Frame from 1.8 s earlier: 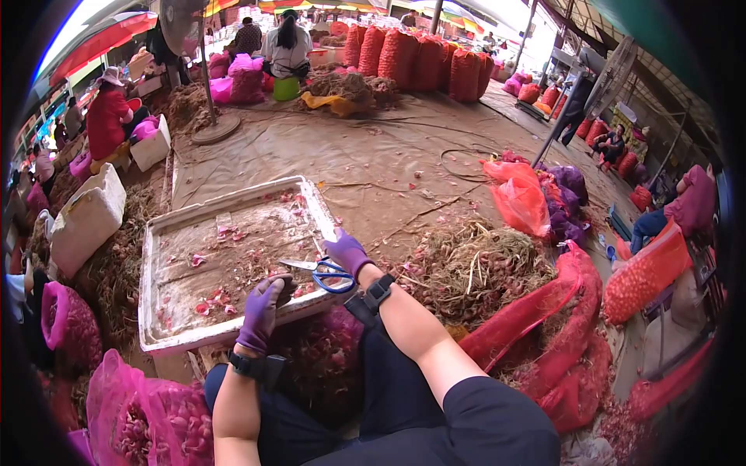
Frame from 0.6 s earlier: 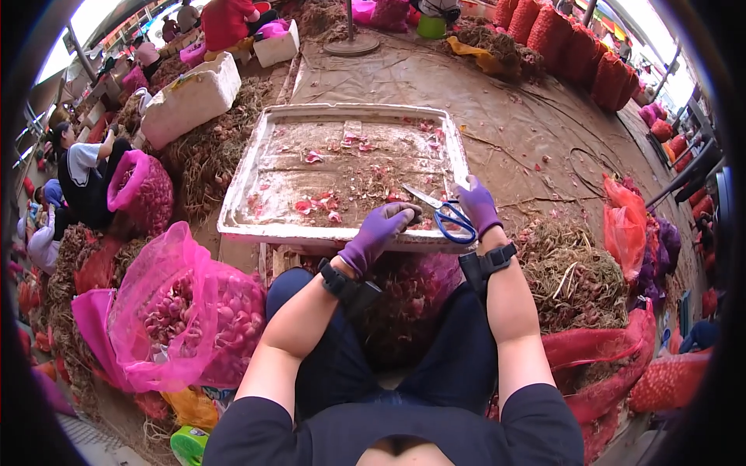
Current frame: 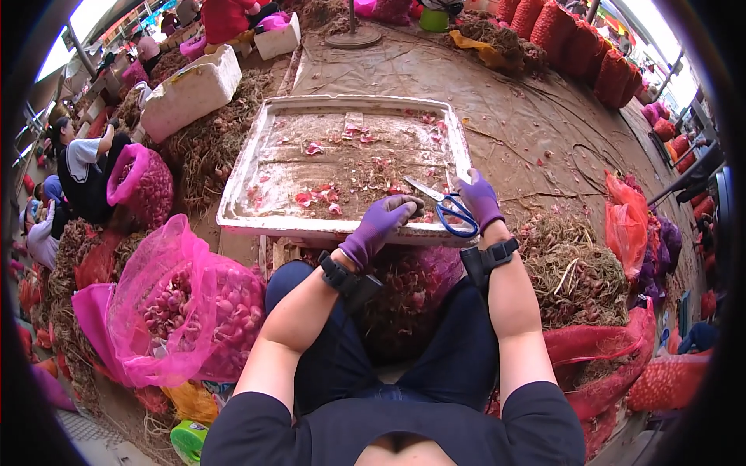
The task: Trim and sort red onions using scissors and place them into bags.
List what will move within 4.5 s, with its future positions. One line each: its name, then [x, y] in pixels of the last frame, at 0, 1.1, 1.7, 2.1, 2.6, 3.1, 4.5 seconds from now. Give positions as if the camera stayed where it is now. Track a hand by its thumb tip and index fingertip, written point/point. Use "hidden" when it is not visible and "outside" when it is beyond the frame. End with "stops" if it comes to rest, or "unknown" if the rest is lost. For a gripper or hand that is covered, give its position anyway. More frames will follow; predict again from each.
large bunch of red onions with dry stalks: hidden hidden hidden hidden [529, 404] [526, 400] [507, 403]
left hand: [413, 205]/[422, 205] [412, 207]/[420, 206] [415, 209]/[422, 208] [402, 198]/[411, 199] [385, 180]/[396, 181] [372, 172]/[384, 175] [377, 184]/[387, 184]
right hand: [454, 179]/[471, 170] [453, 181]/[466, 174] [456, 183]/[469, 177] [550, 203]/[555, 200] [507, 404]/[510, 407] [511, 401]/[520, 400] [497, 403]/[497, 410]

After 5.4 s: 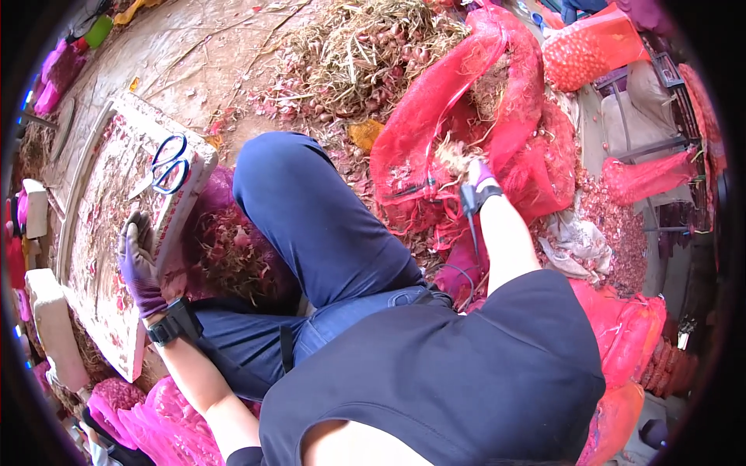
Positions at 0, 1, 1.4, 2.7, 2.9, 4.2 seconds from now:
large bunch of red onions with dry stalks: [456, 158] [246, 21] [70, 201] [77, 231] stops
left hand: [130, 229]/[135, 215] [165, 211]/[162, 200] [175, 214]/[171, 205] [174, 215]/[171, 215] [173, 208]/[168, 210] [162, 235]/[158, 229]
right hand: [451, 178]/[448, 171] outside [32, 179]/[32, 189] [165, 128]/[171, 117] [175, 119]/[169, 107] [147, 160]/[151, 149]

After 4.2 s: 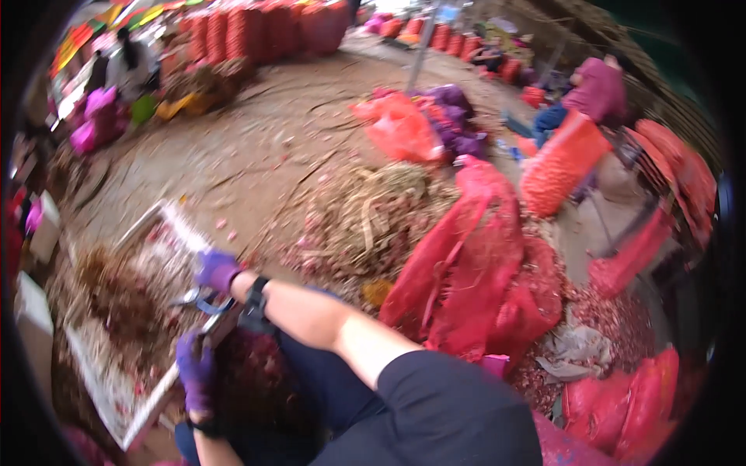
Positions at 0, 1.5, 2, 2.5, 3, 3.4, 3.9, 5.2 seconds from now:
left hand: [207, 340]/[204, 334] [220, 335]/[216, 330] [220, 335]/[216, 330] [211, 342]/[206, 335] [216, 339]/[212, 332] [219, 335]/[214, 330] [222, 332]/[216, 327] [223, 329]/[217, 326]
right hand: [199, 271]/[202, 263] [208, 266]/[217, 252] unknown

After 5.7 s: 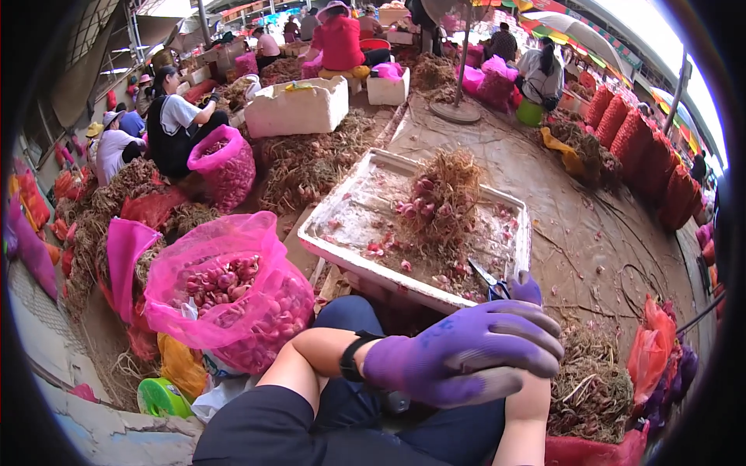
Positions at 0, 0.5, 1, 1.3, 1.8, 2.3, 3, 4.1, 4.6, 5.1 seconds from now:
blue-handled scissors: [494, 284] [494, 284] [494, 284] [494, 284] [494, 284] [494, 284] [494, 284] [494, 284] [493, 285] [508, 275]
left hand: [512, 393]/[549, 367] [392, 432]/[462, 454] [445, 441]/[480, 422] [418, 457]/[457, 451] [503, 310]/[508, 302] [471, 286]/[467, 283] [472, 288]/[464, 287] [472, 288]/[466, 286] [431, 213]/[418, 192] [423, 206]/[418, 215]
right hand: [511, 281]/[520, 280] [513, 278]/[524, 275] [516, 279]/[527, 274] [511, 276]/[522, 273] [509, 277]/[518, 275] [507, 279]/[517, 274] [509, 276]/[521, 272] [510, 276]/[522, 272] [499, 300]/[506, 290] [505, 286]/[515, 272]

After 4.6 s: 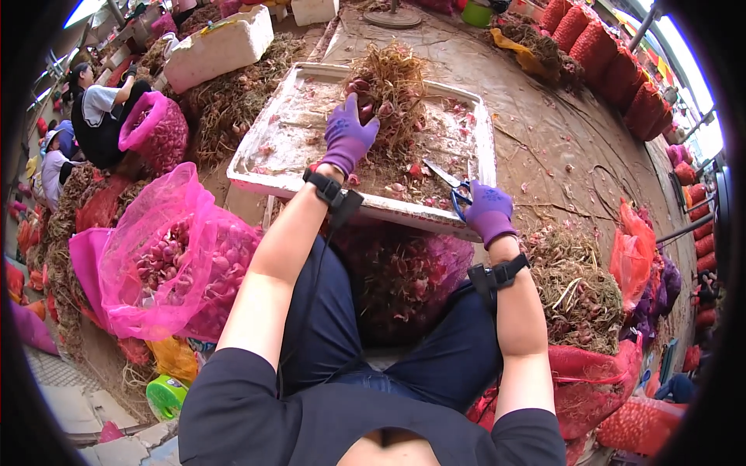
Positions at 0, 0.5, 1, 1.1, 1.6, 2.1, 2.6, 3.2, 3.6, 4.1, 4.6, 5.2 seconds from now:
blue-handled scissors: [457, 188] [472, 175] [404, 115] [385, 102] [390, 100] [399, 142] [390, 141] [385, 153] [400, 141] [432, 163] [407, 148] [407, 148]
large bunch of red onions with dry stalks: [385, 99] [386, 103] [386, 98] [378, 95] [383, 84] [387, 97] [388, 97] [387, 97] [393, 91] [382, 88] stops
small cluster of red onions: hidden hidden hidden hidden hidden hidden hidden hidden hidden [369, 127] [397, 144] [396, 140]
left hand: [372, 118]/[353, 97] [363, 111]/[360, 122] [385, 130]/[365, 125] [376, 128]/[361, 123] [356, 111]/[359, 87] [359, 100]/[347, 111] [352, 101]/[354, 115] [335, 103]/[347, 112] [340, 111]/[354, 116] [361, 126]/[375, 117] [389, 144]/[399, 136] [386, 142]/[396, 135]
right hand: [468, 204]/[474, 192] [472, 188]/[481, 171] [430, 118]/[428, 124] [417, 103]/[405, 119] [406, 119]/[381, 144] [400, 140]/[378, 168] [381, 131]/[368, 155] [386, 144]/[364, 174] [385, 140]/[378, 160] [431, 172]/[441, 157] [412, 151]/[409, 139] [407, 140]/[415, 133]

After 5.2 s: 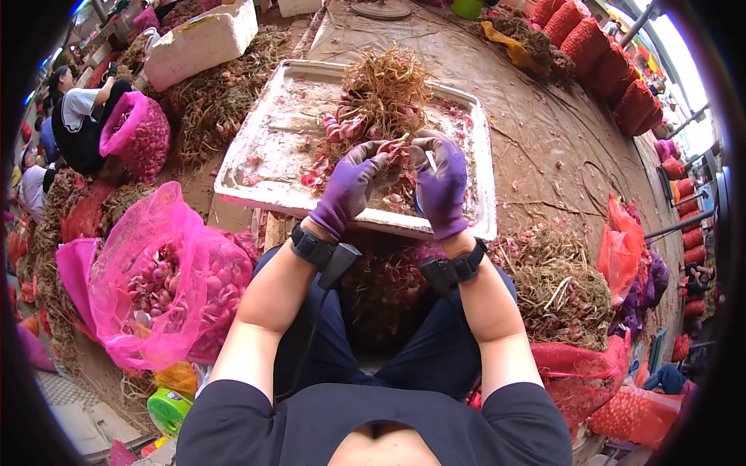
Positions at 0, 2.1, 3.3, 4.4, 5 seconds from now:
small cluster of red onions: [395, 153] [395, 155] [391, 166] [353, 147] [366, 148]
left hand: [384, 154]/[393, 146] [387, 155]/[397, 148] [374, 139]/[389, 150] [335, 129]/[355, 139] [368, 142]/[374, 139]
right hand: [407, 154]/[415, 146] [402, 158]/[406, 155] [404, 151]/[395, 147] [434, 185]/[449, 181] [433, 176]/[437, 184]

